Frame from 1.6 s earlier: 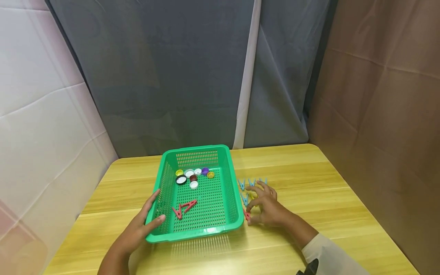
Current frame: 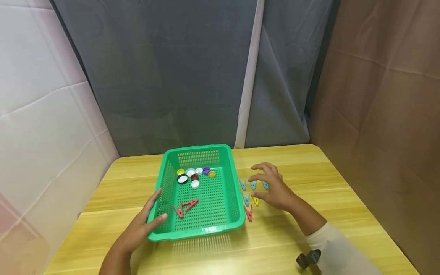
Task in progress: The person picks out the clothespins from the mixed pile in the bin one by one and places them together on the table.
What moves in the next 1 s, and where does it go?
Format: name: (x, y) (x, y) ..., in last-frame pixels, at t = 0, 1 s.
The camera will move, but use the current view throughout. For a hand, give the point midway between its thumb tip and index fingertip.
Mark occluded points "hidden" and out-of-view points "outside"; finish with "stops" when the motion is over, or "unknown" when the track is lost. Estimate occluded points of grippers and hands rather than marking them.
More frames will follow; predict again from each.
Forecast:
right hand: (240, 188) (197, 183)

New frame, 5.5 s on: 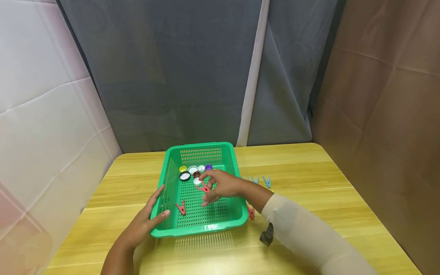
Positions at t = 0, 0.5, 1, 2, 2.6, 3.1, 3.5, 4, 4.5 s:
red clothespin: (205, 189) (205, 189) (220, 189) (260, 183) (263, 197) (262, 206) (261, 209) stops
right hand: (192, 189) (194, 190) (209, 189) (250, 182) (253, 195) (250, 205) (250, 209) stops

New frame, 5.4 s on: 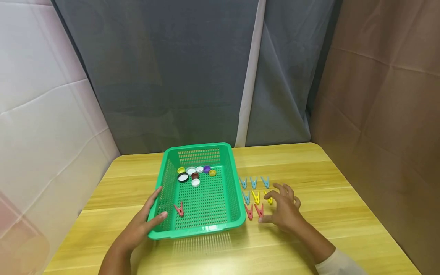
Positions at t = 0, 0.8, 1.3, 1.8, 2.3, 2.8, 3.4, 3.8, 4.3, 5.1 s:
right hand: (251, 209) (240, 193) (215, 184) (190, 194) (176, 209) (173, 208) (172, 211) (173, 212) (174, 212) (176, 207)

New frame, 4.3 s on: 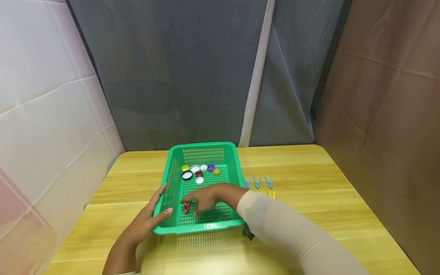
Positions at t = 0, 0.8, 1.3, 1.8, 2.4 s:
red clothespin: (186, 207) (191, 206) (193, 202) (193, 196) (200, 187)
right hand: (178, 209) (181, 204) (180, 202) (181, 200) (187, 191)

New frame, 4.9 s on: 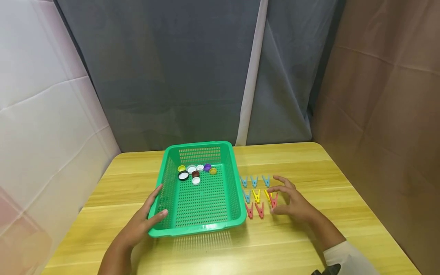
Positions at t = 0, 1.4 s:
red clothespin: (273, 201) (272, 210)
right hand: (259, 200) (258, 212)

